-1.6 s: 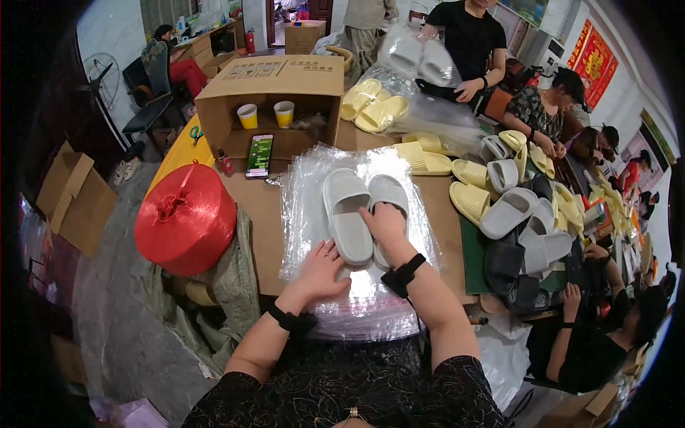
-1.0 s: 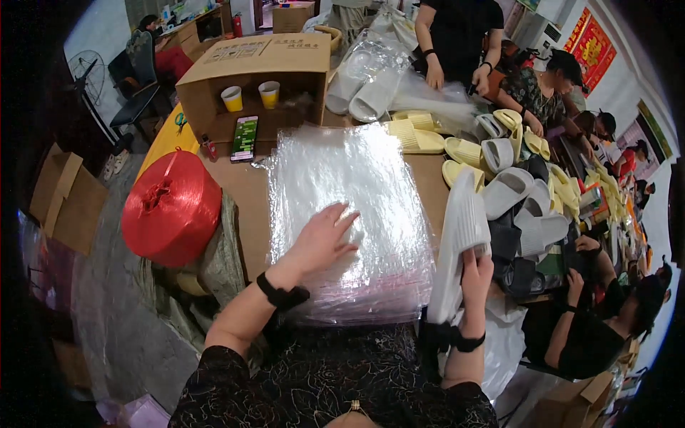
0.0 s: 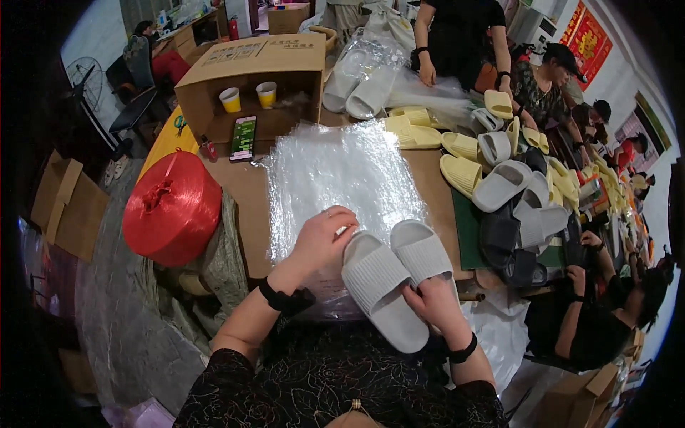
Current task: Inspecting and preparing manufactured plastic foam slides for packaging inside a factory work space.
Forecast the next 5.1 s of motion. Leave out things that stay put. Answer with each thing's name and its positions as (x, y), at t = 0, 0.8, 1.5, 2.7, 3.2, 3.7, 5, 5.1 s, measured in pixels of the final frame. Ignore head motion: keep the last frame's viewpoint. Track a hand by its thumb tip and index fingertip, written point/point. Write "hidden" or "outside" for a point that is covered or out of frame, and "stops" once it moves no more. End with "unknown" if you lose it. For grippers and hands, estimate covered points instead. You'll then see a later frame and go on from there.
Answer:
pair of light grey slides: (398, 278) (362, 192) (358, 201) (350, 190) (190, 336) hidden hidden hidden
clear plastic bag: (340, 203) (356, 203) (354, 206) (341, 202) (190, 340) hidden hidden hidden
left hand: (353, 229)/(354, 224) (364, 273)/(369, 262) (335, 220)/(312, 223) (334, 248)/(312, 214) (174, 361)/(178, 351) (211, 263)/(204, 263) (205, 299)/(200, 291) (208, 292)/(205, 285)
right hand: (403, 292)/(411, 286) (358, 191)/(369, 193) (414, 215)/(436, 208) (364, 245)/(378, 225) (343, 238)/(343, 222) (354, 240)/(355, 227) stops

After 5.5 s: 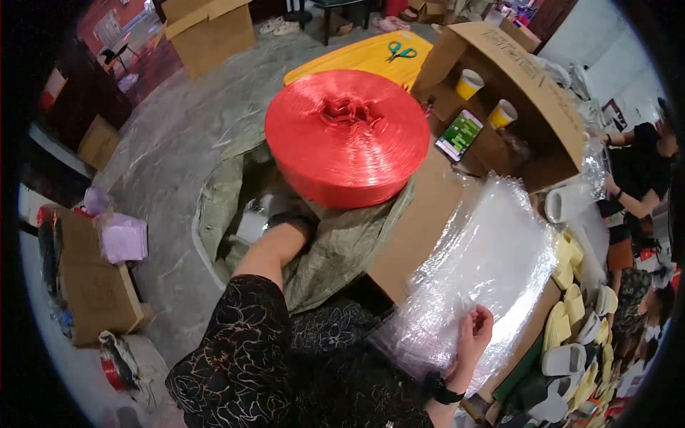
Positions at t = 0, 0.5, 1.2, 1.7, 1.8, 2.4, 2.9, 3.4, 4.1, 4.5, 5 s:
green woven sack: (300, 238) (300, 238) (300, 238) (300, 238) (300, 238) (266, 220) (283, 229) (314, 272) stops
pair of light grey slides: (564, 365) (564, 365) (564, 365) (564, 365) (564, 365) (564, 365) (564, 365) (564, 365) (564, 365) (563, 358) (617, 376)
left hand: (293, 234)/(288, 228) (299, 223)/(298, 219) (259, 241)/(257, 232) (196, 226)/(190, 226) (206, 235)/(204, 234) (168, 184)/(184, 175) (184, 191)/(171, 192) (317, 301)/(316, 269) (456, 310)/(472, 294) stops
right hand: (466, 317)/(475, 308) (468, 314)/(476, 305) (468, 315)/(476, 306) (372, 327)/(377, 302) (343, 306)/(352, 291) (360, 270)/(354, 259) (360, 274)/(359, 277) (360, 361)/(351, 331) (537, 389)/(544, 388) (557, 351)/(555, 360) (601, 389)/(606, 379)

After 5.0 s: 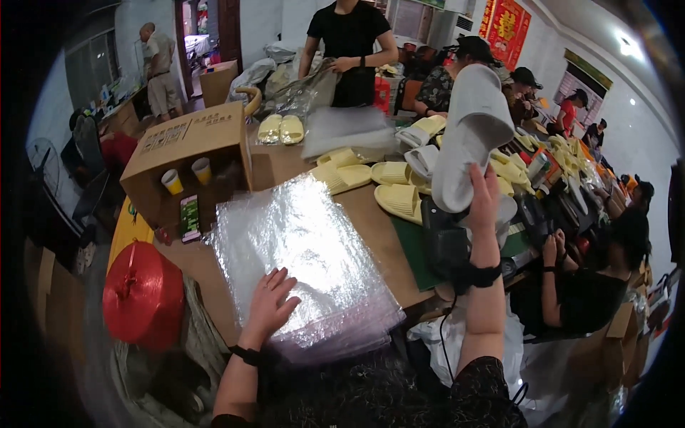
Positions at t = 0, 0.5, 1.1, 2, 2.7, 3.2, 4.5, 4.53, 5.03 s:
pair of light grey slides: (471, 139) (315, 216) (299, 250) (364, 243) (381, 302) (388, 305) (409, 302) (408, 302) (360, 316)
left hand: (295, 300)/(292, 282) (300, 298)/(295, 279) (298, 301)/(294, 280) (305, 292)/(296, 264) (313, 304)/(307, 285) (306, 290)/(305, 280) (310, 292)/(311, 278) (312, 294)/(312, 279) (299, 277)/(304, 272)
right hand: (472, 165)/(468, 156) (332, 227)/(323, 225) (304, 267)/(313, 251) (371, 241)/(379, 244) (388, 307)/(381, 295) (393, 314)/(386, 301) (395, 313)/(389, 301) (397, 310)/(392, 297) (372, 322)/(378, 316)

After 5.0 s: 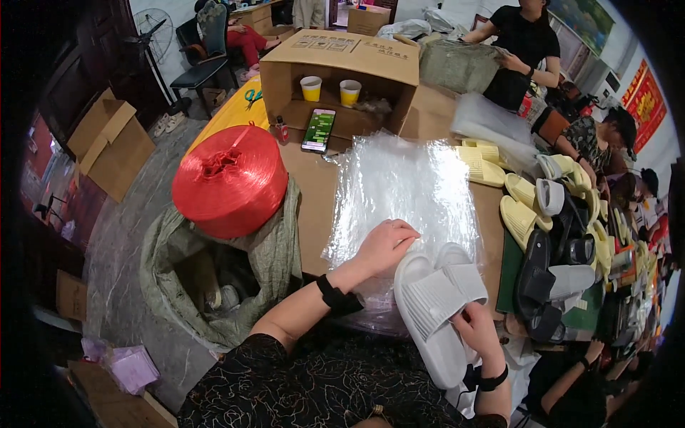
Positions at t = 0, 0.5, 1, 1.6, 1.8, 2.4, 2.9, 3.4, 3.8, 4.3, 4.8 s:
pair of light grey slides: (441, 305) (437, 288) (431, 224) (414, 228) (414, 228) (417, 218) (432, 219) (235, 290) (211, 271) hidden hidden
clear plastic bag: (402, 225) (405, 225) (408, 230) (409, 235) (412, 236) (414, 228) (426, 226) (232, 295) (213, 273) hidden hidden
left hand: (412, 240)/(417, 237) (431, 275)/(443, 266) (419, 290)/(438, 285) (358, 225)/(353, 226) (382, 231)/(360, 225) (372, 236)/(373, 212) (401, 265)/(388, 232) (193, 321)/(199, 297) (207, 266)/(213, 264) (233, 271)/(230, 273) (362, 267)/(369, 240)
right hand: (451, 316)/(456, 313) (443, 286)/(452, 291) (427, 230)/(436, 236) (407, 333)/(401, 311) (466, 258)/(473, 250) (440, 262)/(451, 249) (432, 260)/(452, 243) (425, 264)/(428, 251) (426, 264)/(427, 254) (426, 263)/(426, 257) (405, 261)/(410, 253)

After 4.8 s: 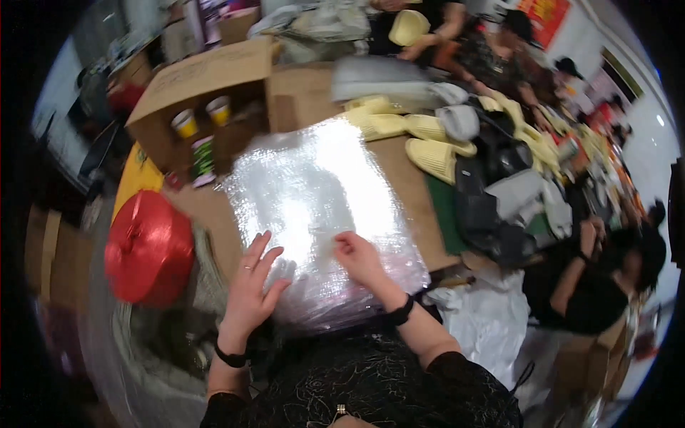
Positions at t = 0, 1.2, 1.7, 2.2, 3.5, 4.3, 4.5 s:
pair of black slides: (484, 214) (460, 225) (450, 226) (445, 226) (335, 198) (328, 196) (330, 200)
left hand: (286, 280)/(279, 252) (330, 261)/(326, 235) (329, 259)/(324, 233) (329, 263)/(324, 236) (306, 256)/(312, 236) (264, 298)/(270, 298) (272, 261)/(279, 262)
right hand: (334, 250)/(337, 240) (481, 227)/(484, 197) (450, 238)/(457, 195) (447, 239)/(450, 203) (339, 197)/(360, 170) (350, 222)/(354, 207) (354, 229)/(358, 214)

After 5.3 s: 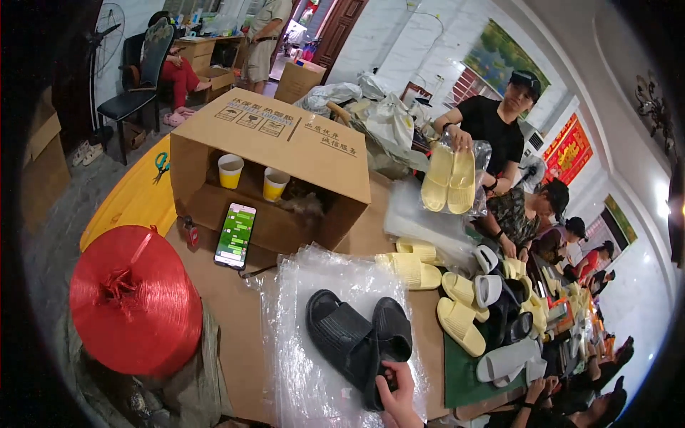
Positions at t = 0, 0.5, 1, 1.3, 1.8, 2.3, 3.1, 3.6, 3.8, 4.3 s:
pair of black slides: (362, 340) (361, 341) (365, 344) (366, 342) (362, 333) (357, 326) (452, 406) (426, 415) (426, 416) (416, 423)
left hand: (271, 361)/(274, 362) (268, 369)/(270, 368) outside outside (335, 391)/(334, 357) (330, 391)/(327, 359) (346, 403)/(352, 378) (360, 385)/(363, 369) (355, 389)/(359, 370) (356, 373)/(360, 362)
right hand: (378, 378)/(385, 366) (372, 375)/(381, 364) (362, 382)/(379, 358) (360, 387)/(377, 358) (393, 366)/(392, 355) (351, 323)/(362, 318) (465, 407)/(461, 406) (434, 424)/(440, 427) (432, 424)/(441, 427) outside/(427, 427)

